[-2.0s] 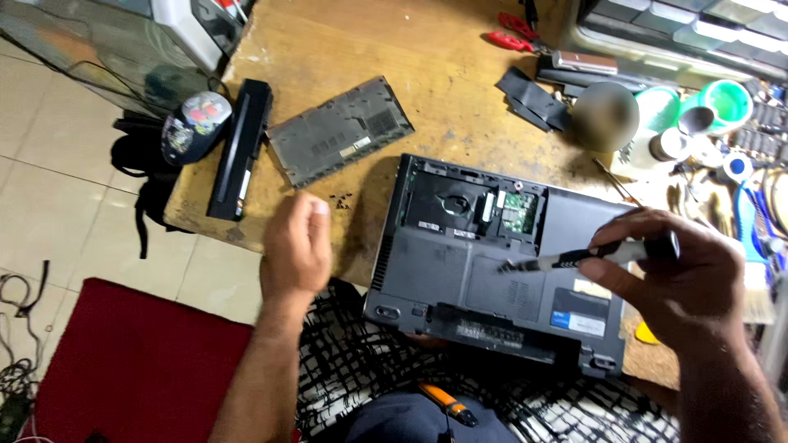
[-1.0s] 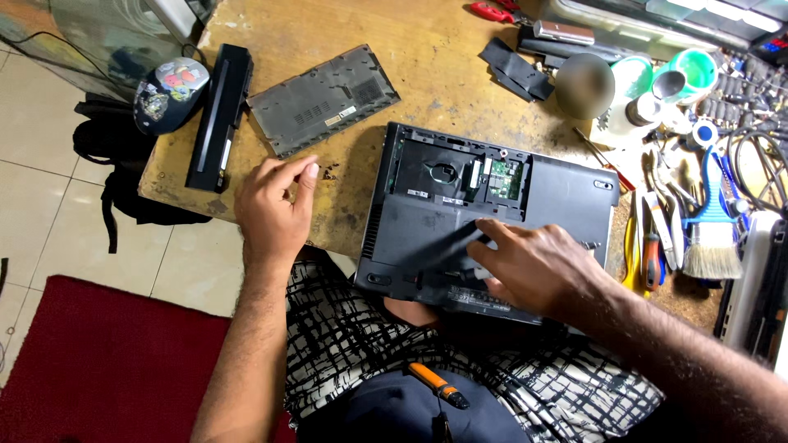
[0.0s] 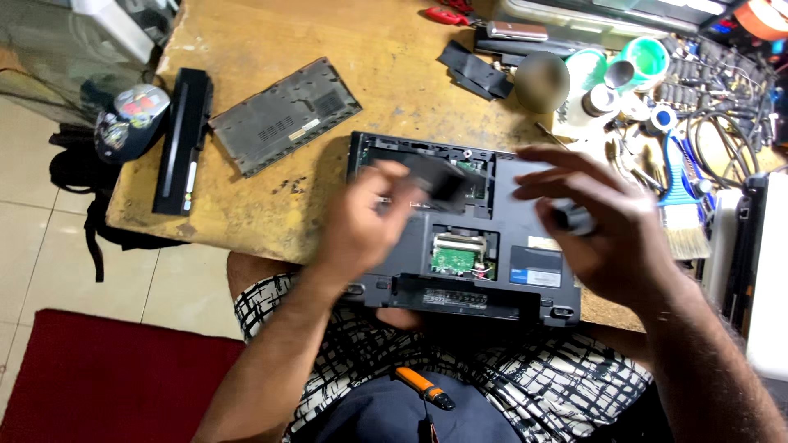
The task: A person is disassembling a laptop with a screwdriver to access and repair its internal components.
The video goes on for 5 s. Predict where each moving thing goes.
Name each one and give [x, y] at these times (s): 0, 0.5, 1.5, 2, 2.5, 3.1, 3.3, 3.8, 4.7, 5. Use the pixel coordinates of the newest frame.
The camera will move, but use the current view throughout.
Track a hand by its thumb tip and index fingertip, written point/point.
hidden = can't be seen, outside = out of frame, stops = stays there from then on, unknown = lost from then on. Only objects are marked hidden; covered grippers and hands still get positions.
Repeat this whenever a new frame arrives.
black and silver precision screwdriver: [569, 217] [562, 231] [546, 242] [520, 232] [514, 239] [518, 230] [515, 236] [517, 239] [535, 240] [544, 245]
small laptop access cover with silver underside: [433, 180] [264, 112] [269, 118] stops
left hand: [419, 193]/[414, 182] [256, 120]/[221, 87] [472, 242]/[504, 207] [466, 238]/[501, 217] [463, 235]/[496, 214] [462, 235]/[491, 208] [462, 235]/[492, 209] [464, 236]/[489, 212] [482, 245]/[489, 225] [488, 243]/[491, 234]
right hand: [537, 198]/[515, 201] [534, 234]/[548, 227] [531, 250]/[543, 240] [520, 238]/[536, 230] [497, 247]/[525, 232] [511, 244]/[512, 208] [518, 224]/[512, 204] [526, 230]/[501, 193] [539, 247]/[521, 233] [549, 252]/[541, 237]

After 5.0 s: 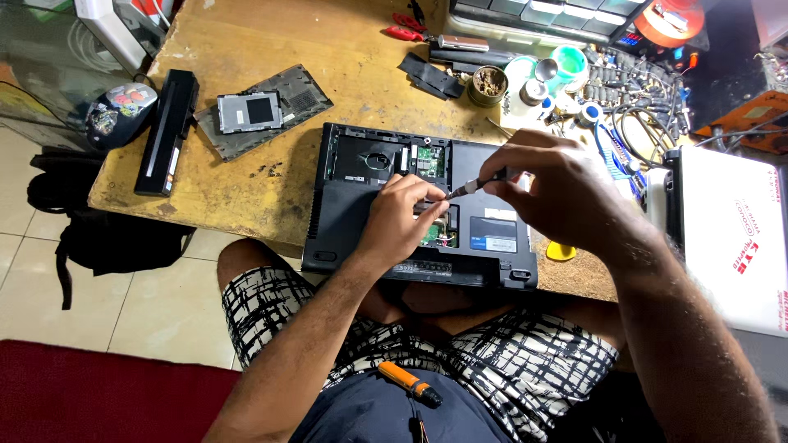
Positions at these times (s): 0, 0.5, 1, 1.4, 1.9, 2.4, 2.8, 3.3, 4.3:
black and silver precision screwdriver: [483, 183] [497, 215] [494, 223] [493, 222] [498, 222] [438, 254] [403, 252] [389, 249] [360, 247]
left hand: [444, 204]/[447, 198] [241, 156]/[245, 162] [246, 169]/[246, 159] [235, 174]/[242, 162] [236, 174]/[239, 158] [348, 300]/[358, 294] [370, 286]/[383, 286] [367, 274]/[380, 284] [370, 277]/[380, 290]
right hand: [487, 189]/[479, 176] [514, 218]/[512, 209] [511, 221]/[510, 218] [511, 220]/[510, 220] [504, 231]/[510, 220] [439, 264]/[441, 251] [400, 248]/[398, 246] [388, 246]/[390, 247] [369, 243]/[362, 243]

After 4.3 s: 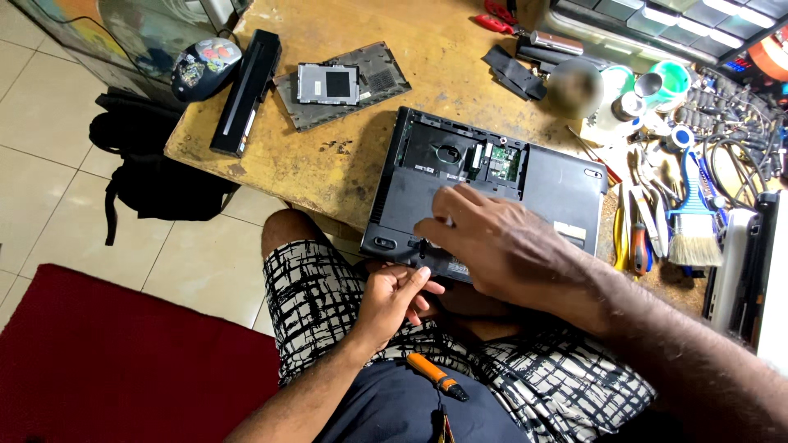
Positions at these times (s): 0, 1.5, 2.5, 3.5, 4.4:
black and silver precision screwdriver: [436, 237] [466, 263] [454, 262] [433, 260] [434, 258]
left hand: [429, 268]/[435, 283] [423, 273]/[430, 273] [400, 271]/[404, 277] [400, 267]/[404, 269] [409, 274]/[413, 281]
right hand: [447, 235]/[438, 234] [467, 266]/[461, 259] [449, 260]/[457, 259] [431, 261]/[446, 255] [436, 275]/[438, 254]

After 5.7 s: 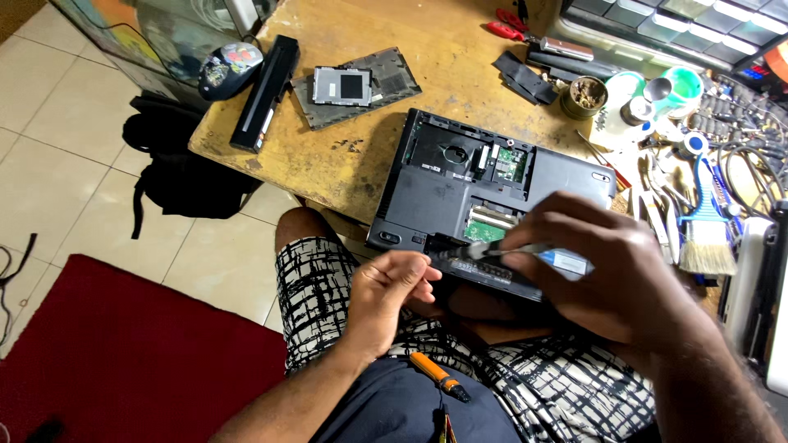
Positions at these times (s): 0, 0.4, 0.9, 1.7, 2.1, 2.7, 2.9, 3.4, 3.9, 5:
black and silver precision screwdriver: [499, 250] [545, 253] [571, 245] [544, 279] [540, 278] [512, 270] [504, 272] [506, 268] [512, 272] [531, 255]
left hand: [422, 265]/[429, 264] [322, 161]/[315, 152] [312, 158]/[311, 141] [481, 283]/[493, 312] [477, 274]/[495, 301] [477, 271]/[497, 291] [474, 271]/[489, 288] [474, 273]/[490, 291] [476, 274]/[491, 293] [477, 290]/[485, 295]
right hand: [502, 266]/[500, 254] [554, 261]/[559, 259] [582, 252]/[591, 248] [544, 280]/[539, 274] [543, 281]/[537, 276] [492, 315]/[519, 285] [496, 294]/[493, 275] [523, 283]/[501, 273] [513, 295]/[516, 266] [533, 257]/[530, 249]

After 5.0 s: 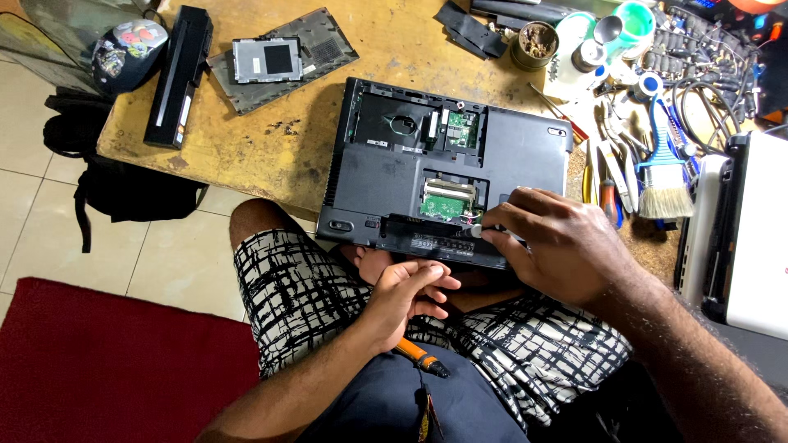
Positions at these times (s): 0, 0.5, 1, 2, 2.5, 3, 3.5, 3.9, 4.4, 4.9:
black and silver precision screwdriver: [488, 230] [472, 230] [469, 232] [469, 233] [484, 234] [498, 240] [509, 237] [512, 243] [519, 242] [524, 242]
left hand: [440, 269]/[450, 273] [444, 270]/[455, 273] [434, 265]/[445, 270] [438, 269]/[446, 288] [431, 265]/[437, 256] [427, 251]/[431, 248] [265, 154]/[255, 154] [263, 152]/[262, 140] [270, 154]/[250, 133] [263, 141]/[258, 139]
right hand: [489, 232]/[486, 224] [472, 229]/[478, 233] [468, 238]/[497, 247] [464, 243]/[483, 228] [490, 243]/[473, 236] [503, 248]/[503, 247] [522, 245]/[528, 243] [518, 250]/[524, 250] [523, 248]/[529, 250] [531, 247]/[535, 248]

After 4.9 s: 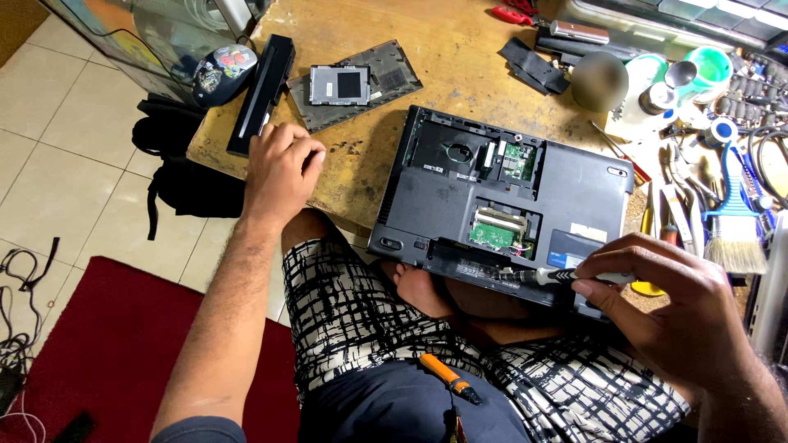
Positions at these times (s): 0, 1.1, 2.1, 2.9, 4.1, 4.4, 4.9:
black and silver precision screwdriver: [571, 276] [614, 293] [593, 287] [598, 290] [611, 310] [613, 305] [591, 307]
left hand: [323, 154]/[319, 152] [544, 308]/[560, 326] [538, 287]/[556, 322] [537, 285]/[556, 319] [545, 305]/[559, 317] [543, 312]/[550, 317] [515, 300]/[528, 311]
right hand: [578, 282]/[583, 283] [605, 291]/[614, 291] [614, 291]/[587, 295] [585, 308]/[587, 276] [621, 314]/[607, 311] [616, 310]/[616, 304] [599, 316]/[603, 302]

